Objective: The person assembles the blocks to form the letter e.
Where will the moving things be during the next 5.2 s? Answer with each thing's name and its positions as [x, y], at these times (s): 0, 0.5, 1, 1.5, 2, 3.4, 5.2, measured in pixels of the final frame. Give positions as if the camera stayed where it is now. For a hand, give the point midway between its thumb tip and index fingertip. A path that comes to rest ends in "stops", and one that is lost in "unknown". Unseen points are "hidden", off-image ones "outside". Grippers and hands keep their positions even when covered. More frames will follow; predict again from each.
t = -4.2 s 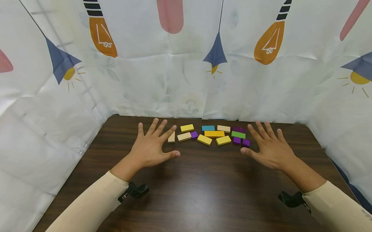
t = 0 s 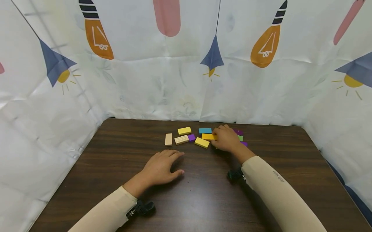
long orange-yellow block: hidden hidden [216, 147] [218, 156] [218, 164] [217, 169] [217, 169]
left hand: [175, 164] [176, 164] [179, 164] [181, 166] [184, 168] [195, 171] [199, 172]

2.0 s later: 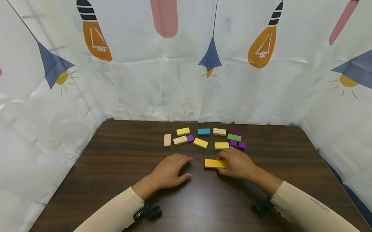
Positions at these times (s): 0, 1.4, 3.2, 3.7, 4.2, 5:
yellow rectangular block: [222, 146] [222, 146] [224, 145] [230, 155] [236, 165] [235, 170]
left hand: [183, 168] [194, 171] [198, 172] stops
right hand: [210, 167] [210, 162] [215, 148] [222, 158] [228, 168] [226, 174]

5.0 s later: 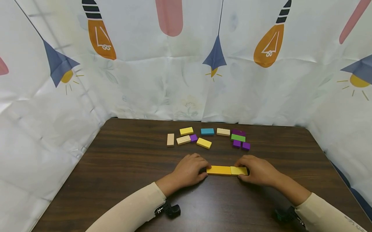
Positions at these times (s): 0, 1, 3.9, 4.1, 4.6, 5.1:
dark purple rectangular block: [239, 133] [239, 133] hidden [245, 131] [243, 141] [244, 151]
right hand: [230, 174] [231, 164] unknown

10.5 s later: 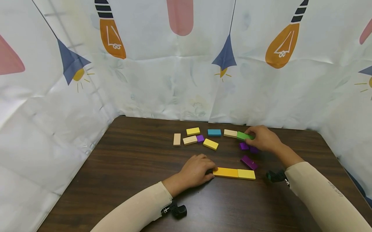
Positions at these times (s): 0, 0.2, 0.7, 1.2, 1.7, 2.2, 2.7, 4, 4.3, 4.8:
green rectangular block: [244, 137] [241, 140] [236, 146] [234, 151] [233, 153] stops
right hand: [238, 139] [235, 141] [230, 148] [227, 153] [226, 155] [227, 154] [227, 155] [206, 145] unknown

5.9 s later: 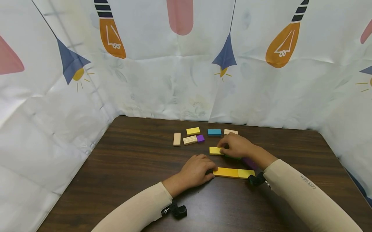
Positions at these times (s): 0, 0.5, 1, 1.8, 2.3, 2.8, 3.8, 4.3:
left hand: [208, 175] [208, 175] [208, 174] [208, 174] [208, 174] [208, 174] [208, 174] [201, 162]
right hand: [211, 151] [211, 151] [218, 152] [231, 172] [232, 179] [232, 181] [229, 183] [230, 183]

